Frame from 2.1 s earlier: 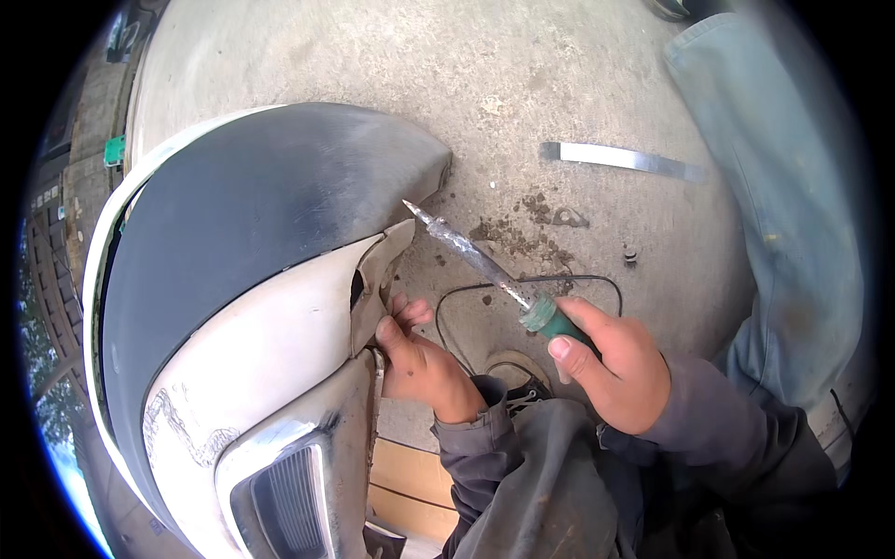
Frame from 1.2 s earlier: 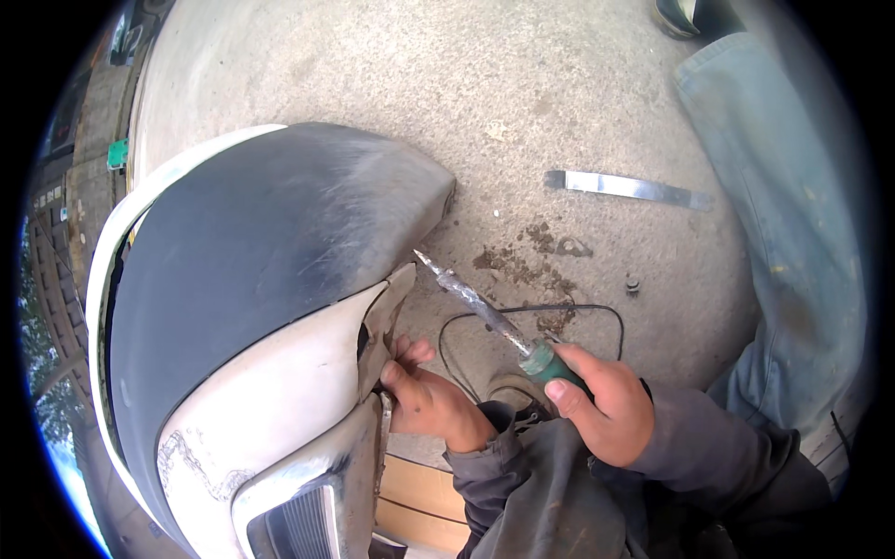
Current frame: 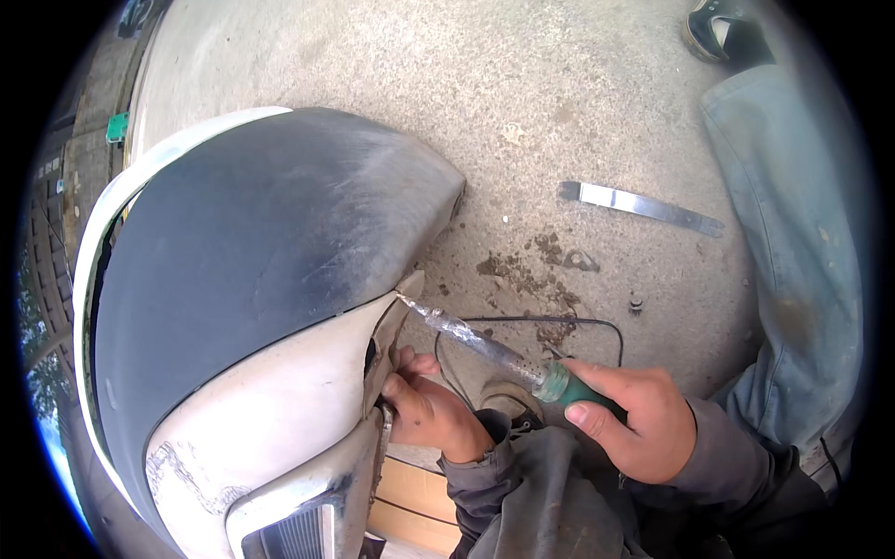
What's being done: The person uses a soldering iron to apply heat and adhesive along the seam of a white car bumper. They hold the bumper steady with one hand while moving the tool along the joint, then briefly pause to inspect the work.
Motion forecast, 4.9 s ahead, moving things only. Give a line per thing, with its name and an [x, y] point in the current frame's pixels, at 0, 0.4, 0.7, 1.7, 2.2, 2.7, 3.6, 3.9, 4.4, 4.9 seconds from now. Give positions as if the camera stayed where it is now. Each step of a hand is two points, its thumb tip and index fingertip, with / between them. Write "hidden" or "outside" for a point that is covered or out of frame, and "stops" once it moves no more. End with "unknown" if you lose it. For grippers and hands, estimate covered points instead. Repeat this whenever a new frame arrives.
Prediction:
soldering iron with green handle: [520, 366] [518, 368] [516, 368] [529, 350] [530, 358] [530, 359] [533, 359] [532, 357] [541, 353] [533, 355]
right hand: [574, 411]/[565, 369] [567, 417]/[560, 374] [566, 417]/[559, 375] [588, 402]/[578, 357] [587, 407]/[578, 361] [586, 408]/[581, 366] [591, 405]/[584, 370] [591, 402]/[584, 372] [599, 401]/[592, 366] [591, 404]/[583, 367]

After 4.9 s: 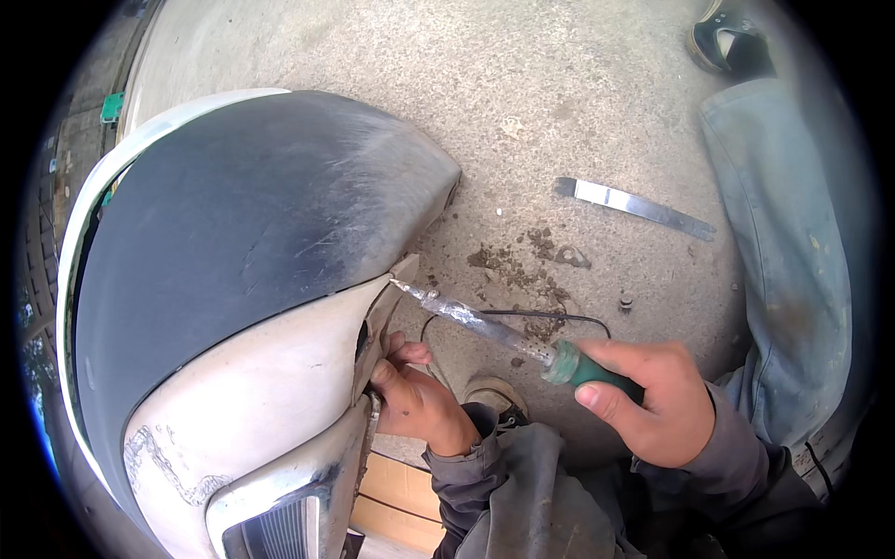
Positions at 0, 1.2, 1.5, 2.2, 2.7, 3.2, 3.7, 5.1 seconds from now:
soldering iron with green handle: [524, 344] [525, 346] [524, 344] [593, 389] [571, 355] [545, 340] [539, 316] [505, 268]
left hand: [372, 357]/[358, 339] [370, 359]/[361, 339] [370, 357]/[364, 338] [381, 341]/[368, 326] [391, 337]/[392, 324] [395, 321]/[401, 309] [395, 319]/[399, 305] [386, 322]/[381, 312]
right hand: [583, 395]/[574, 357] [583, 394]/[574, 361] [585, 392]/[575, 364] [660, 439]/[653, 379] [654, 391]/[641, 347] [636, 375]/[618, 328] [625, 345]/[605, 296] [609, 268]/[584, 204]

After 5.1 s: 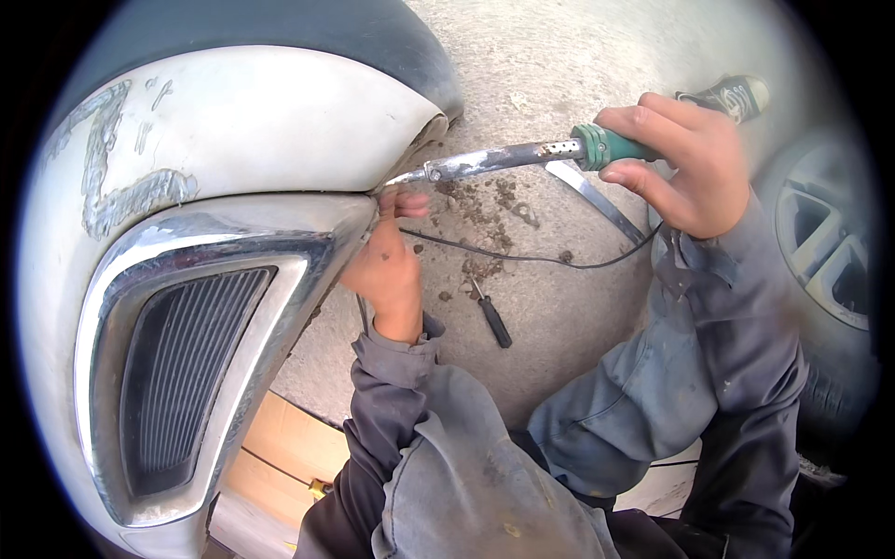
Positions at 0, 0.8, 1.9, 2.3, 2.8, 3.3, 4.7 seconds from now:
soldering iron with green handle: [537, 152] [528, 141] [513, 118] [513, 118] [514, 117] [522, 112] [524, 105]
right hand: [608, 175]/[609, 125] [601, 160]/[597, 106] [582, 125]/[566, 71] [581, 125]/[565, 71] [586, 125]/[571, 71] [590, 123]/[574, 69] [589, 117]/[577, 66]

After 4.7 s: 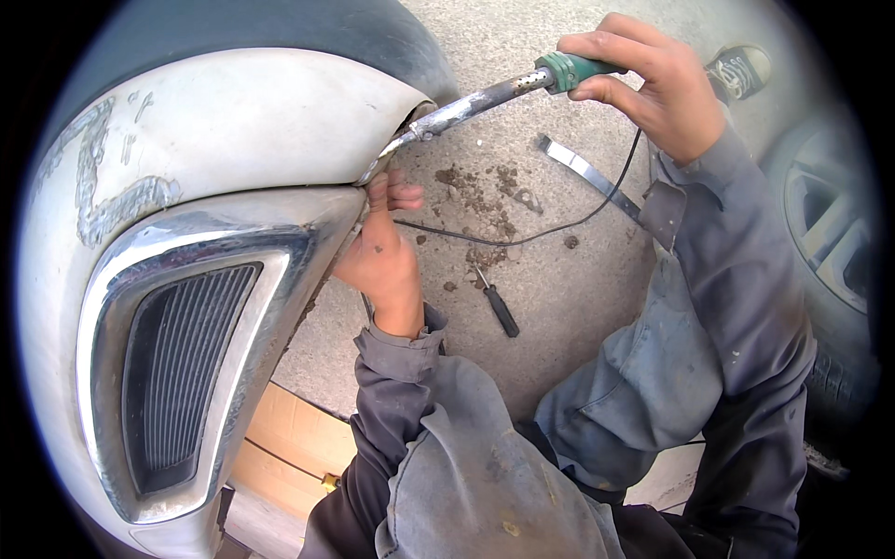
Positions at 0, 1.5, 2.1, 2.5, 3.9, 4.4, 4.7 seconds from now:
soldering iron with green handle: [510, 88] [506, 99] [506, 98] [494, 98] hidden [482, 97] [479, 98]
right hand: [578, 95]/[561, 44] [559, 109]/[556, 63] [553, 109]/[550, 62] [540, 106]/[534, 63] unknown

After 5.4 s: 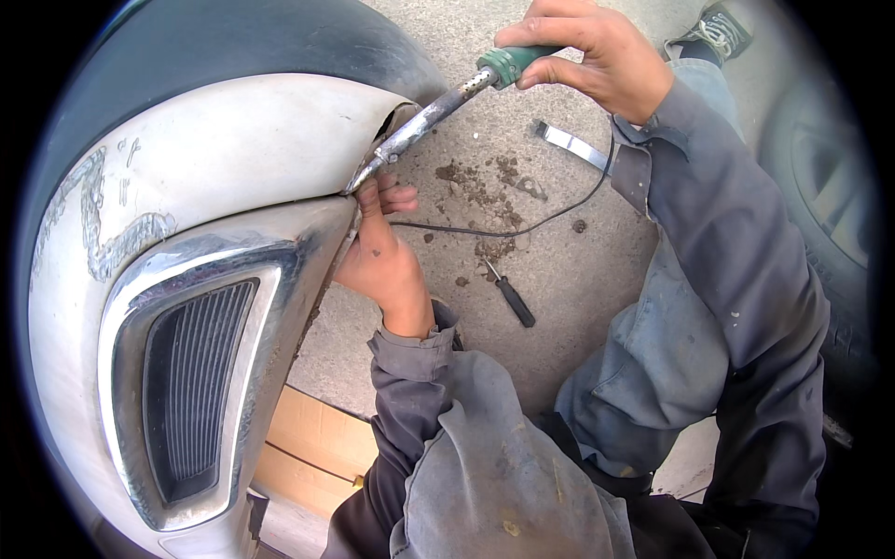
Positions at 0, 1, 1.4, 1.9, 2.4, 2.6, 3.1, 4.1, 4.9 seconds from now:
soldering iron with green handle: [461, 94] [461, 87] [460, 87] [461, 86] [465, 81] [466, 80] [461, 75] [464, 70] [445, 67]
right hand: [506, 89]/[490, 49] [508, 86]/[493, 45] [506, 85]/[489, 43] [506, 83]/[490, 42] [510, 81]/[494, 39] [510, 79]/[493, 38] [509, 73]/[493, 31] [509, 66]/[493, 27] [489, 55]/[467, 21]

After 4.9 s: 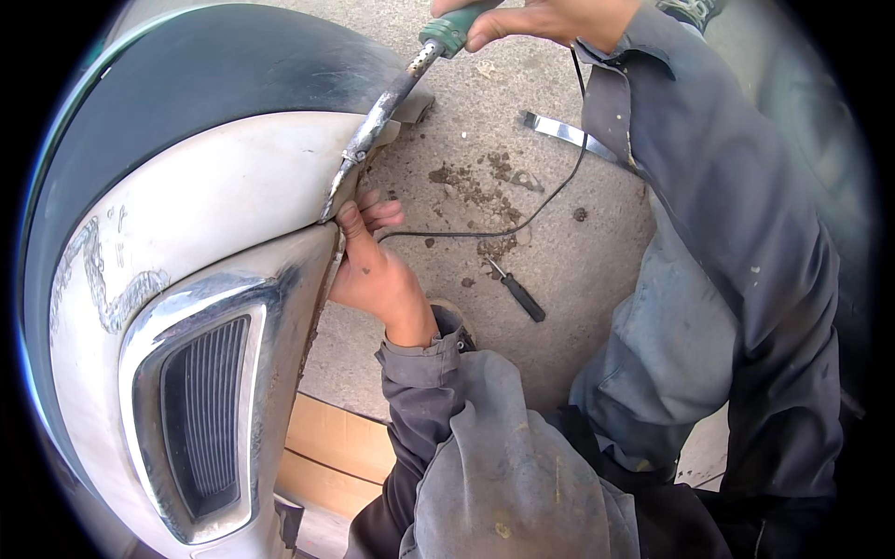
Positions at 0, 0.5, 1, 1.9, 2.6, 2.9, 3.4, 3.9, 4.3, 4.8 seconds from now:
soldering iron with green handle: [411, 74] [416, 76] [430, 71] [427, 80] [428, 81] [423, 85] [430, 80] [425, 89] [421, 96] [422, 104]
right hand: [453, 54]/[425, 23] [457, 60]/[427, 27] [475, 59]/[449, 25] [468, 67]/[446, 34] [472, 67]/[447, 35] [466, 71]/[440, 38] [472, 69]/[448, 35] [468, 75]/[441, 41] [466, 84]/[439, 49] [468, 88]/[441, 55]

